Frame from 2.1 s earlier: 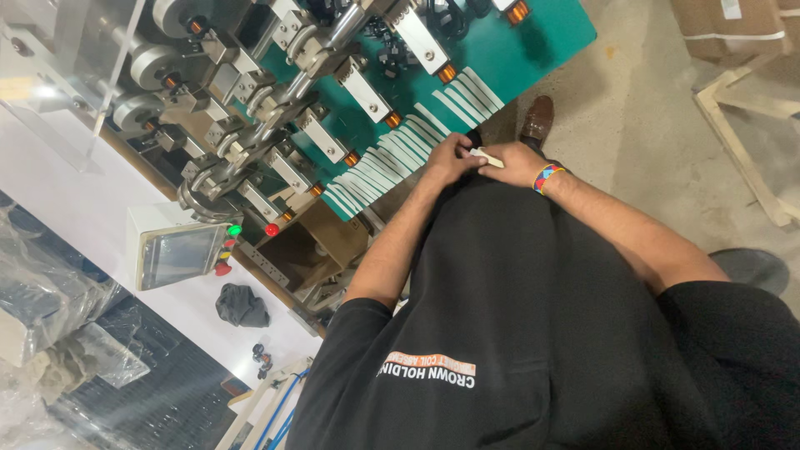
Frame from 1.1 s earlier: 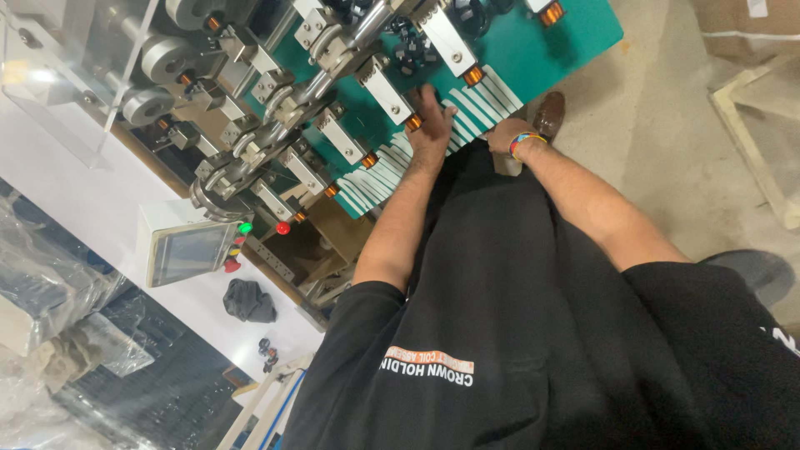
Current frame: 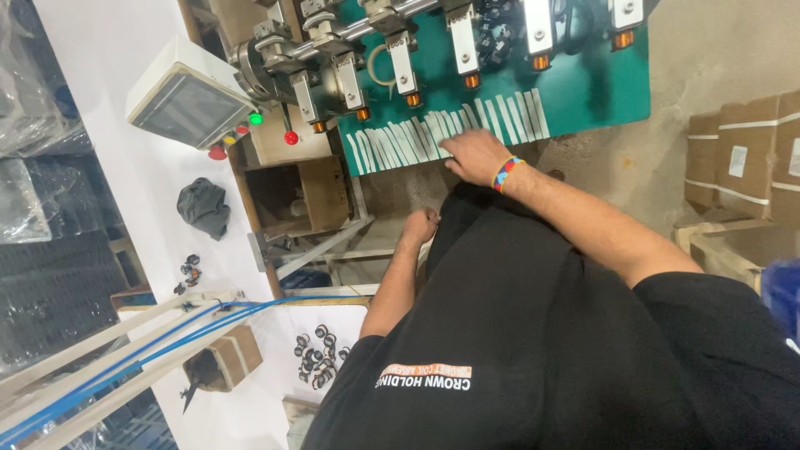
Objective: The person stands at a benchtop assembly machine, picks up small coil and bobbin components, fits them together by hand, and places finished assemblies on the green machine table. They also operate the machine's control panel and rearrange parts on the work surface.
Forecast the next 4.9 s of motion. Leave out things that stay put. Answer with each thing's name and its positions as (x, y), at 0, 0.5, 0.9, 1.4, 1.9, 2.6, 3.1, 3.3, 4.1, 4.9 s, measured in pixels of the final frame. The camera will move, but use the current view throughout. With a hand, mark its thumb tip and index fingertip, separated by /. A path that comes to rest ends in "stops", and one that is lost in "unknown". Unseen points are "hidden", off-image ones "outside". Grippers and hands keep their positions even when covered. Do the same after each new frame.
copper coil on black bobbin: (622, 40) (622, 40) (622, 40) (622, 40) (627, 36) (571, 155) (454, 142) (437, 140) (433, 141) (501, 159)
copper coil on black bobbin: (541, 61) (547, 67) (551, 71) (556, 76) (558, 118) (557, 58) stops
left hand: (446, 210)/(440, 206) (604, 21)/outside (578, 33)/(570, 33) (557, 40)/(562, 54) (585, 83)/(586, 95) (548, 133)/(552, 115) (454, 157)/(458, 127) (428, 159)/(424, 131) (431, 143)/(433, 120) (494, 161)/(501, 142)
right hand: (448, 165)/(443, 147) (634, 230)/(648, 222) (619, 196)/(625, 186) (630, 27)/(619, 23) outside/(579, 16) (577, 134)/(567, 156) (478, 114)/(473, 150) (458, 115)/(454, 111) (434, 153)/(433, 123) (506, 171)/(494, 149)

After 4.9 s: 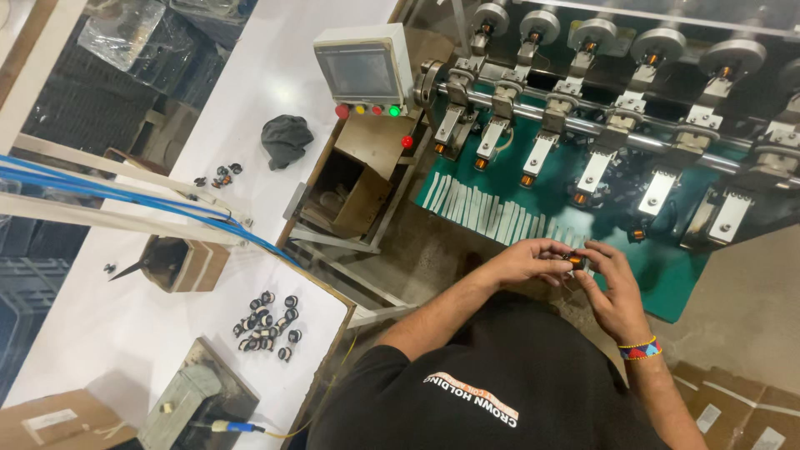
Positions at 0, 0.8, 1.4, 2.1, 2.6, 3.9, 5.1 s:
copper coil on black bobbin: (576, 262) (571, 262) (529, 207) (534, 218) (544, 213) (534, 252) (523, 220)
white tape strip: (602, 258) (602, 258) (602, 258) (602, 258) (602, 258) (603, 257) (516, 246)
left hand: (566, 262)/(575, 254) (571, 265)/(577, 252) (530, 221)/(532, 199) (529, 226)/(541, 215) (541, 222)/(551, 210) (532, 261)/(533, 242) (515, 226)/(531, 209)
right hand: (578, 273)/(579, 251) (572, 274)/(578, 248) (548, 241)/(539, 241) (546, 232)/(543, 238) (541, 229)/(539, 239) (607, 239)/(617, 222) (528, 232)/(544, 221)

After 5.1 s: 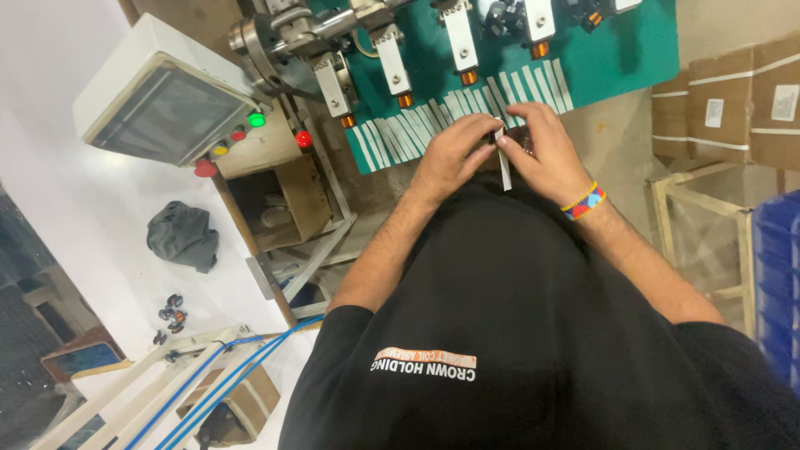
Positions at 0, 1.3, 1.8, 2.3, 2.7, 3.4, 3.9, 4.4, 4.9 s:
copper coil on black bobbin: (495, 135) (484, 134) (574, 113) hidden hidden hidden hidden hidden hidden
copper coil on black bobbin: (592, 19) (592, 19) (592, 19) (594, 19) (576, 101) (496, 147) (468, 136) (461, 131) (458, 126)
white tape strip: (504, 160) (489, 138) (571, 111) hidden hidden hidden hidden hidden hidden
left hand: (492, 148)/(496, 119) (485, 151)/(482, 105) (560, 127)/(544, 107) (579, 150)/(564, 133) (553, 136)/(546, 123) (482, 139)/(489, 115) (460, 151)/(453, 129) (440, 150)/(441, 144) (454, 140)/(461, 119)
right hand: (508, 141)/(514, 114) (496, 129)/(499, 123) (574, 110)/(574, 101) (586, 30)/outside (581, 109)/(594, 91) (509, 164)/(503, 133) (467, 150)/(477, 122) (459, 142)/(468, 119) (469, 145)/(478, 129)

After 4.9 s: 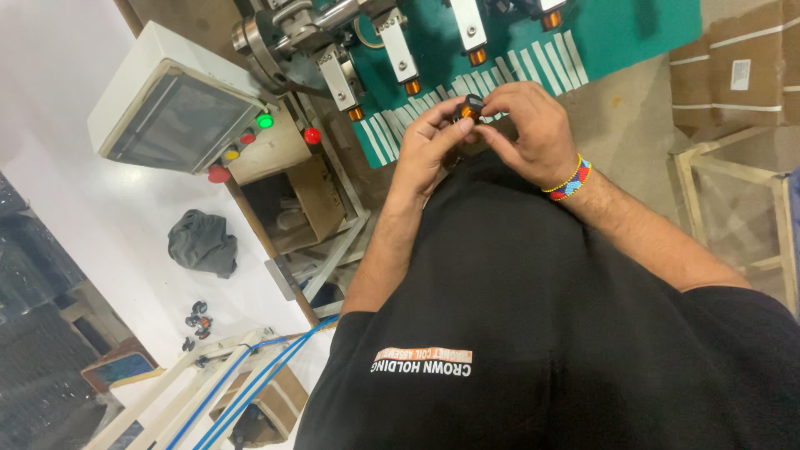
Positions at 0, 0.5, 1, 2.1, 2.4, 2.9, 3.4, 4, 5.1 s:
copper coil on black bobbin: (469, 109) (493, 94) (561, 120) (473, 121) (437, 110) (469, 121) (496, 143) (508, 106) (494, 128)
left hand: (465, 123)/(471, 101) (500, 114)/(492, 84) (568, 135)/(566, 104) (486, 140)/(465, 104) (445, 130)/(432, 91) (468, 140)/(468, 109) (491, 153)/(493, 123) (523, 122)/(517, 95) (513, 138)/(493, 115)
right hand: (482, 127)/(491, 108) (526, 58)/(487, 72) (579, 72)/(570, 74) (501, 154)/(506, 148) (483, 115)/(477, 118) (492, 133)/(491, 141) (516, 105)/(513, 115) (551, 120)/(546, 121) (569, 31)/(561, 21)

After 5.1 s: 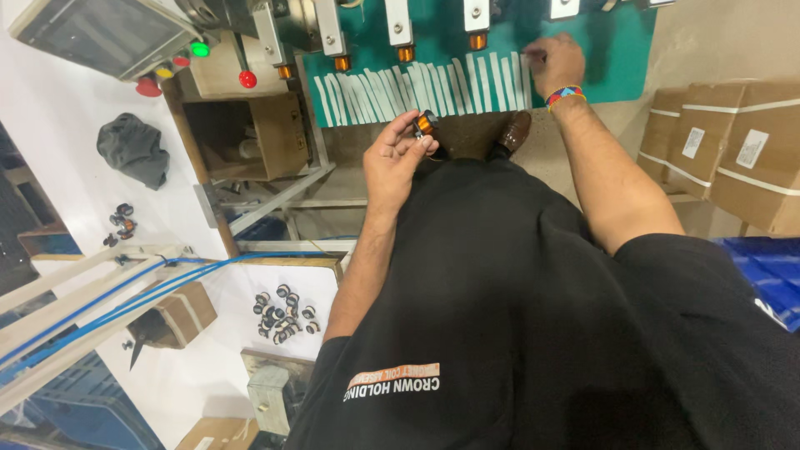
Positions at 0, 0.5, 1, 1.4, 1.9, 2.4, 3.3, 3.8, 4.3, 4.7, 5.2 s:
copper coil on black bobbin: (425, 124) (418, 102) (385, 105) (376, 116) (381, 110) (453, 124) (560, 44) stops
copper coil on black bobbin: (478, 41) (478, 41) (478, 41) (478, 41) (478, 41) (478, 41) (478, 41) (449, 99) (390, 92) (420, 147) (452, 99)
white tape strip: (525, 77) (432, 111) (413, 117) (395, 118) (395, 111) (457, 129) (563, 44) stops
left hand: (426, 140)/(417, 112) (430, 118)/(415, 67) (401, 118)/(403, 86) (381, 115)/(404, 105) (397, 128)/(395, 72) (462, 128)/(462, 101) (453, 58)/(453, 67) (427, 128)/(429, 105) (404, 109)/(399, 78) (416, 156)/(428, 134) (454, 111)/(452, 83)
right hand: (526, 50)/(521, 37) (442, 128)/(439, 101) (426, 144)/(430, 137) (407, 110)/(406, 102) (408, 111)/(415, 100) (461, 146)/(462, 123) (503, 91)/(505, 69) (470, 84)/(465, 115) (417, 122)/(409, 136) (446, 126)/(446, 128) (468, 134)/(468, 139)

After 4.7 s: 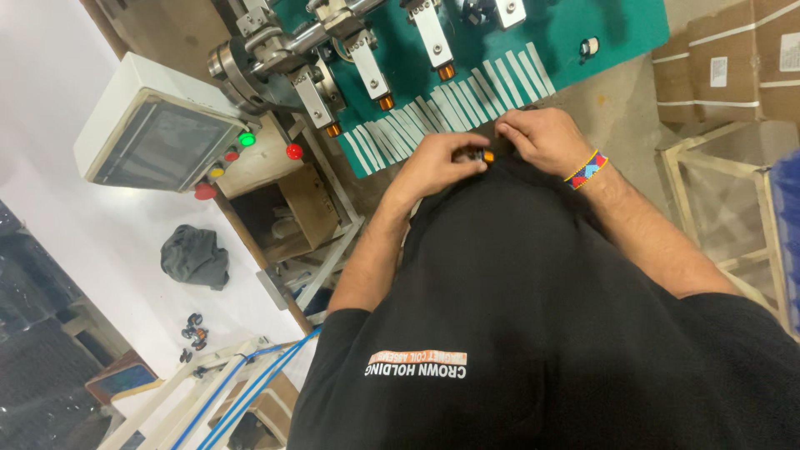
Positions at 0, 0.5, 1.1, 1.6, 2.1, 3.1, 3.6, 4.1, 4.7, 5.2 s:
copper coil on black bobbin: (484, 156) (498, 102) (495, 134) (495, 112) (474, 120) (449, 138) (515, 120) (585, 25) stops
copper coil on black bobbin: (446, 71) (446, 71) (446, 71) (446, 71) (446, 71) (446, 71) (446, 71) (446, 71) (443, 77) (453, 144)
white tape strip: (540, 67) (540, 67) (541, 67) (522, 134) (490, 129) (457, 140) (512, 119) (586, 27) stops
left hand: (476, 169)/(479, 145) (499, 114)/(487, 91) (495, 148)/(480, 129) (498, 126)/(483, 102) (478, 131)/(471, 107) (454, 155)/(441, 111) (501, 138)/(480, 120) (435, 44)/(433, 35) (456, 83)/(460, 91) (457, 165)/(458, 134)
right hand: (502, 128)/(500, 132) (519, 131)/(518, 138) (533, 55)/(533, 34) (528, 131)/(521, 115) (503, 143)/(503, 141) (462, 132)/(462, 125) (518, 122)/(519, 112) (553, 67)/(547, 47) (452, 76)/(440, 86) (470, 120)/(481, 146)

